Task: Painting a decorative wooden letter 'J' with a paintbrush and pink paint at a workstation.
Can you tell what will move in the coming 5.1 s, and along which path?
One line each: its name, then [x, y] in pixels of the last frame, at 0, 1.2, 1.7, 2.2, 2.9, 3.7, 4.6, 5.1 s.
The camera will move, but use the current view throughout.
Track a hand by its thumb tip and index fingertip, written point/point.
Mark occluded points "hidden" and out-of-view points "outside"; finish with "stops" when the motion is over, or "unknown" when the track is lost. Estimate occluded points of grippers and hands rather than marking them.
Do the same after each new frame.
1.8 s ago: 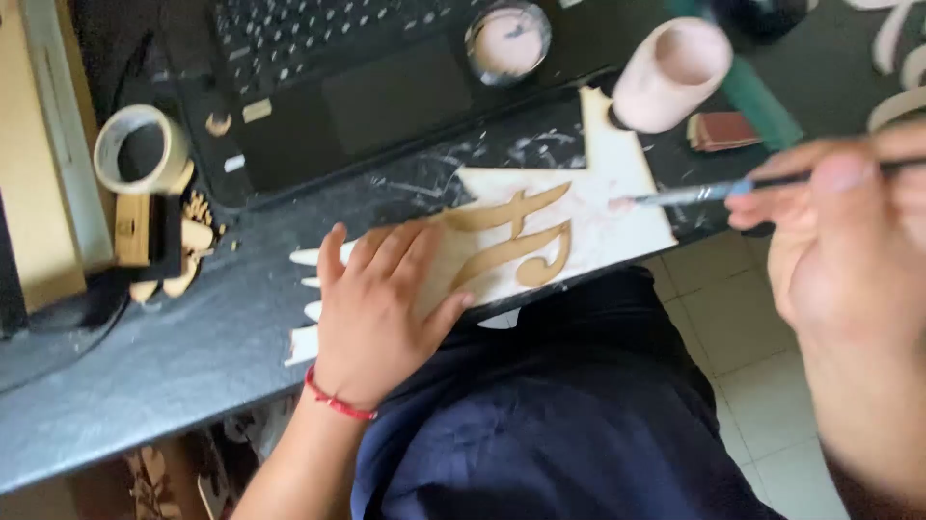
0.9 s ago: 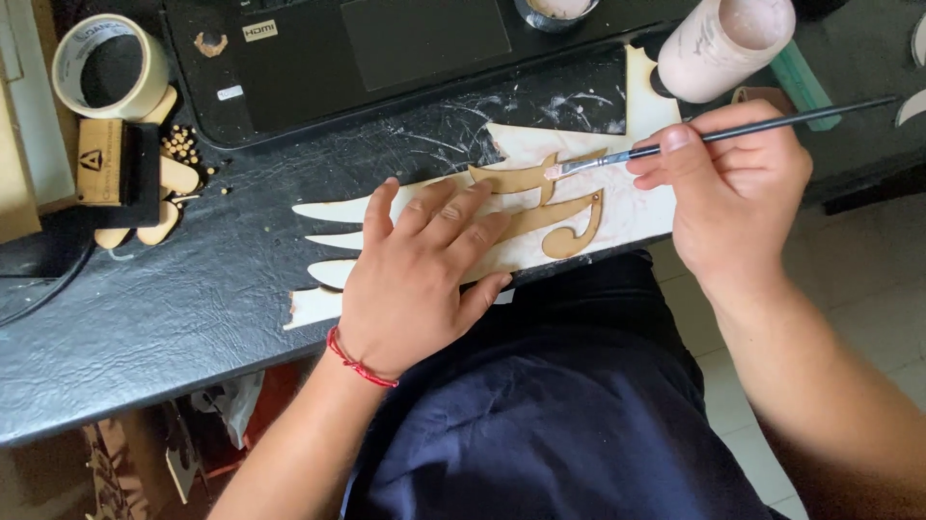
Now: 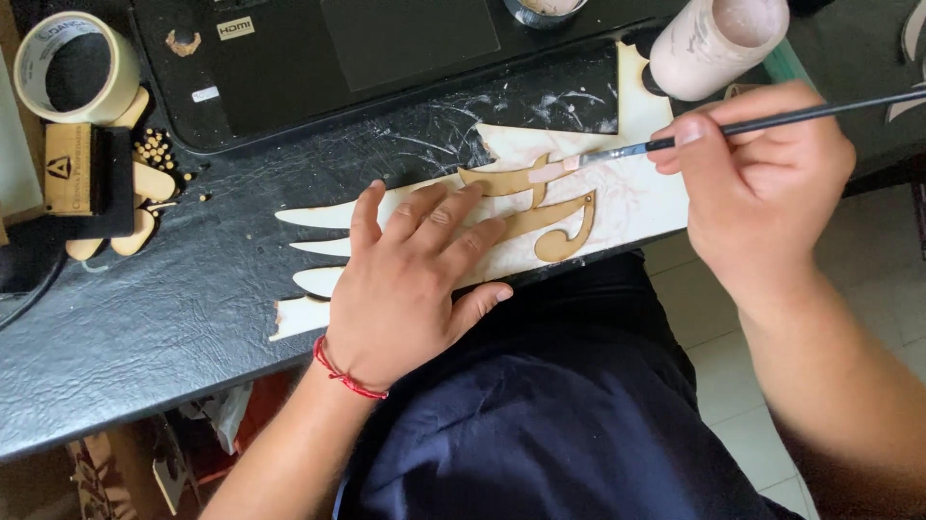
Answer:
thin black paintbrush: [745, 127] [785, 101] [774, 105] [767, 106] [721, 101] [708, 99] [691, 98] [710, 79]
right hand: [688, 113]/[706, 129] [715, 88]/[739, 105] [708, 92]/[730, 108] [698, 93]/[723, 107] [630, 110]/[647, 119] [627, 103]/[643, 118] [605, 113]/[614, 117] [618, 90]/[637, 95]

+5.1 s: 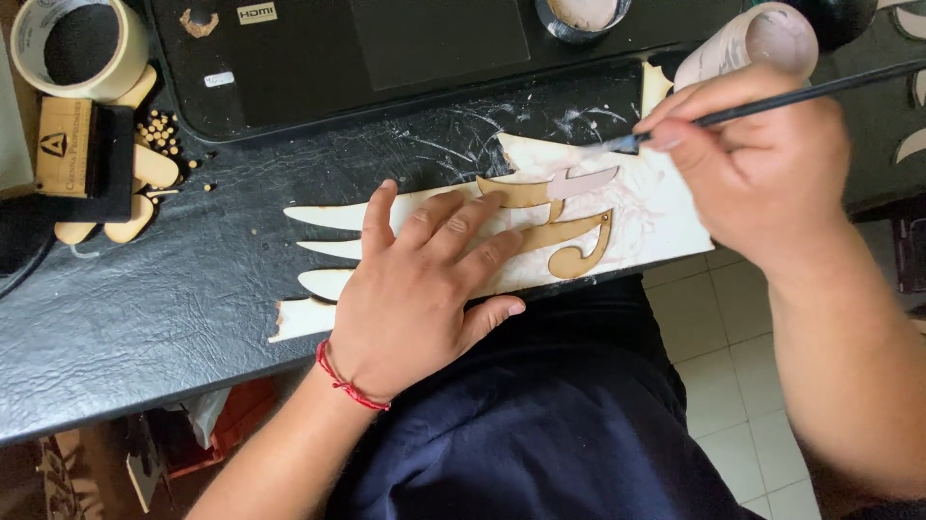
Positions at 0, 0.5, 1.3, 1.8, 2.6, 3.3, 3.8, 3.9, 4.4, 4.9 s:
thin black paintbrush: [745, 111] [743, 133] [726, 166] [692, 247] [734, 221] [726, 228] [728, 224] [714, 240] [714, 150] [683, 155]
left hand: [527, 307]/[518, 232] [527, 307]/[520, 229] [524, 307]/[518, 230] [525, 308]/[517, 233] [525, 311]/[518, 230] [524, 312]/[516, 231] [524, 312]/[517, 231] [524, 312]/[516, 232] [520, 310]/[516, 237] [504, 280]/[509, 258]
right hand: [651, 113]/[668, 120] [664, 129]/[691, 135] [651, 154]/[682, 157] [620, 214]/[647, 224] [654, 195]/[670, 206] [650, 194]/[681, 207] [662, 178]/[682, 210] [629, 200]/[651, 221] [653, 149]/[654, 168] [613, 156]/[630, 165]

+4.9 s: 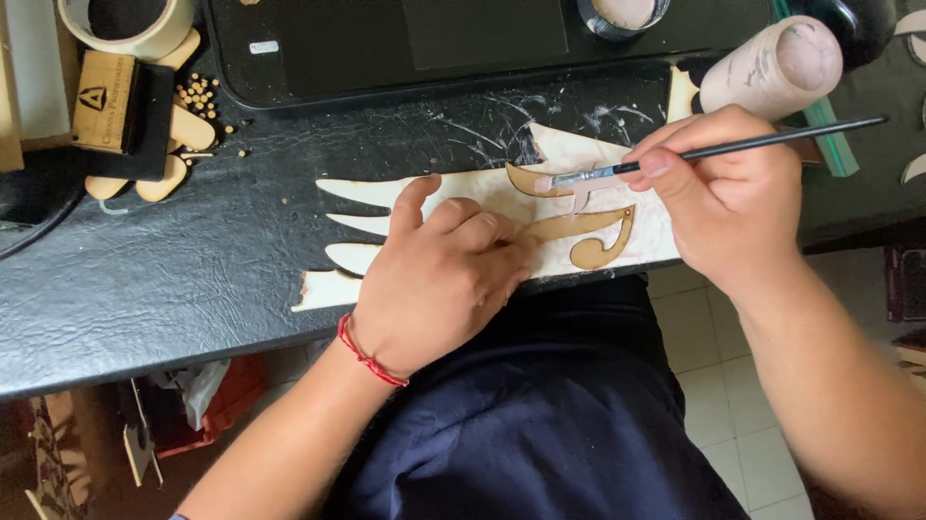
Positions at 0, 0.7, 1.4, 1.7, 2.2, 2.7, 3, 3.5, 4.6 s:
thin black paintbrush: [712, 152] [712, 149] [699, 127] [621, 115] [706, 117] [619, 135] [694, 120] [698, 123] [607, 139]
right hand: [643, 150]/[658, 160] [653, 129]/[668, 170] [630, 120]/[677, 162] [566, 115]/[611, 150] [637, 110]/[656, 161] [567, 132]/[617, 174] [624, 109]/[666, 160] [627, 107]/[671, 165] [568, 128]/[617, 179]

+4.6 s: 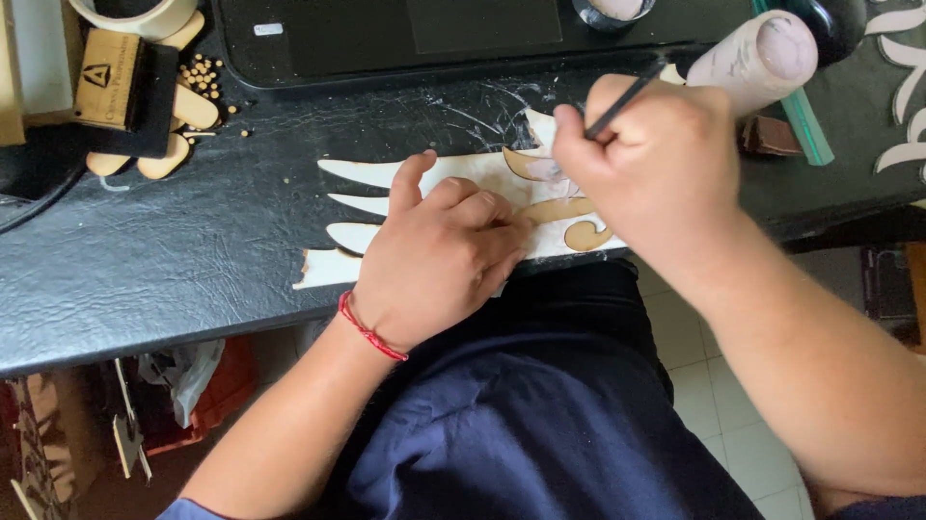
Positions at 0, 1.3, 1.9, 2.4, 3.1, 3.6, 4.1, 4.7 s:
thin black paintbrush: [605, 118] [873, 40] outside [739, 113] [687, 118] [673, 112] [597, 91] [603, 50]
right hand: [568, 109]/[614, 157] [833, 45]/[857, 34] outside [681, 116]/[682, 123] [619, 127]/[632, 122] [609, 129]/[618, 123] [586, 99]/[581, 88] [570, 82]/[565, 85]

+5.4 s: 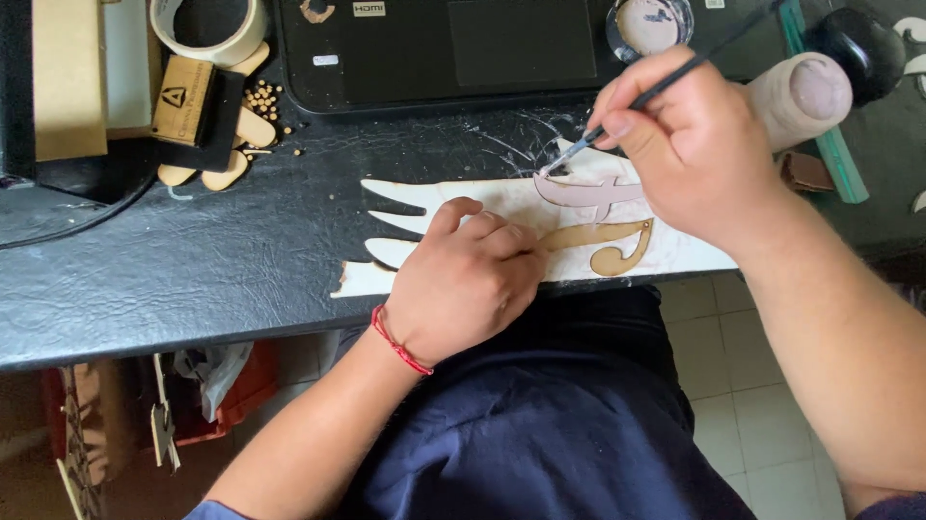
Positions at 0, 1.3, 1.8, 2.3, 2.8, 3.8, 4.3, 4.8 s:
thin black paintbrush: [658, 88] [613, 86] [604, 111] [586, 105] [672, 147] [623, 116] [646, 100] [613, 84]
right hand: [609, 108]/[618, 105] [567, 122]/[568, 115] [573, 145]/[575, 140] [562, 143]/[566, 136] [604, 154]/[622, 155] [590, 148]/[591, 142] [620, 110]/[628, 108] [580, 112]/[582, 103]

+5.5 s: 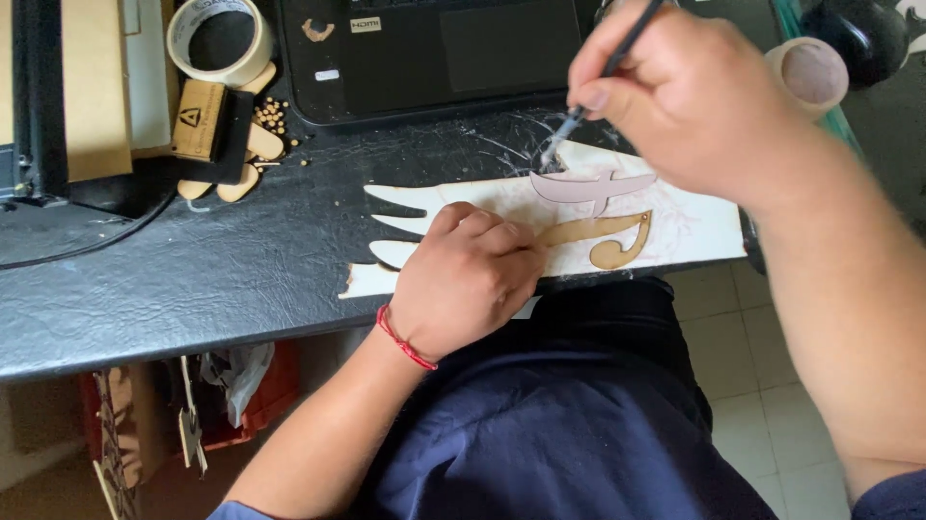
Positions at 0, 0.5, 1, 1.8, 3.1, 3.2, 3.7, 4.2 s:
thin black paintbrush: [606, 72] [700, 105] [707, 117] [757, 231] [729, 223] [744, 217] [786, 222] [757, 200]
right hand: [584, 85]/[582, 82] [641, 136]/[639, 129] [656, 143]/[646, 142] [707, 229]/[716, 227] [707, 208]/[718, 221] [719, 200]/[731, 212] [729, 209]/[747, 224] [700, 195]/[716, 202]

